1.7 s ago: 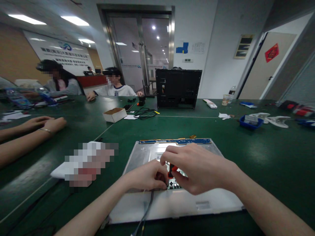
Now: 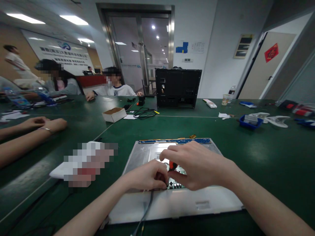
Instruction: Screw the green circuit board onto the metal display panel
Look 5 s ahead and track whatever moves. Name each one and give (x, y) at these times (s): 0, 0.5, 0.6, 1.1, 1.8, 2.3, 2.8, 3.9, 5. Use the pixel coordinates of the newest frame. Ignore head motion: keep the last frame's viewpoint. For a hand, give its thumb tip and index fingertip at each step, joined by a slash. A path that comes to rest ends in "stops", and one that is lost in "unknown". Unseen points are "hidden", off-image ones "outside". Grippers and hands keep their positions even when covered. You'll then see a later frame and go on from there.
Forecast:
right hand: (171, 174)/(166, 168) (168, 170)/(165, 165) (170, 171)/(167, 167) (169, 170)/(165, 166) (169, 169)/(164, 163) (170, 169)/(164, 165) (171, 170)/(167, 167) (169, 174)/(165, 165) (165, 168)/(167, 166)

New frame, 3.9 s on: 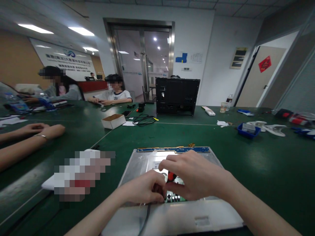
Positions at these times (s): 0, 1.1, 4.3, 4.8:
right hand: (167, 187)/(163, 177) (163, 180)/(165, 177) (162, 185)/(170, 182) (167, 186)/(165, 182)

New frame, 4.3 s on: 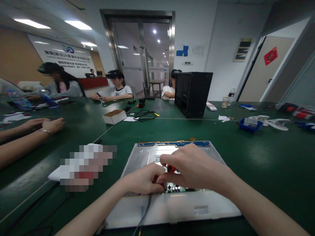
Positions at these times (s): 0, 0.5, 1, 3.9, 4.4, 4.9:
right hand: (162, 177)/(170, 173) (166, 177)/(165, 173) (168, 177)/(161, 172) (166, 179)/(167, 174) stops

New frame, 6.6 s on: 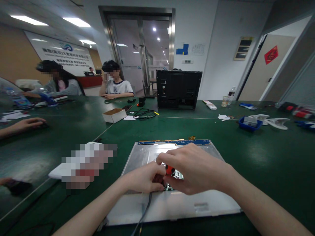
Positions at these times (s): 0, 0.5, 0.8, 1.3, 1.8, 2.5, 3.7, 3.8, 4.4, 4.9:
right hand: (168, 180)/(166, 172) (168, 177)/(168, 172) (169, 173)/(167, 169) (170, 172)/(166, 165) (169, 171)/(164, 165) (169, 171)/(169, 170) (166, 171)/(168, 168) (169, 170)/(166, 168) (167, 175)/(166, 170) (167, 171)/(167, 169)

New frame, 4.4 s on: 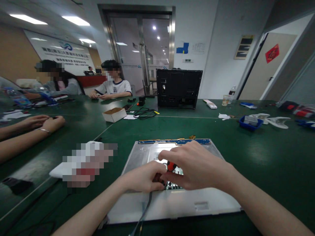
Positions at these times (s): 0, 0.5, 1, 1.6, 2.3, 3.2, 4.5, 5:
right hand: (167, 173)/(166, 169) (167, 170)/(167, 168) (168, 170)/(167, 168) (169, 168)/(163, 163) (167, 169)/(163, 164) (167, 170)/(163, 163) (168, 171)/(164, 167) (166, 169)/(164, 163)

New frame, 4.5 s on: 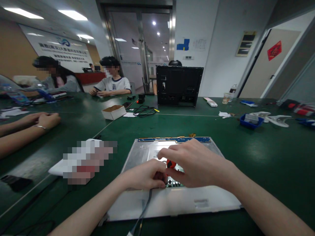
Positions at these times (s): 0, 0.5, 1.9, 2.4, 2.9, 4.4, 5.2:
orange and black screwdriver: (170, 165) (171, 164) (173, 160) (176, 158) (172, 162) (170, 164) (170, 165)
right hand: (167, 169)/(163, 165) (166, 167)/(163, 161) (165, 163)/(167, 158) (167, 163)/(168, 156) (165, 167)/(165, 161) stops

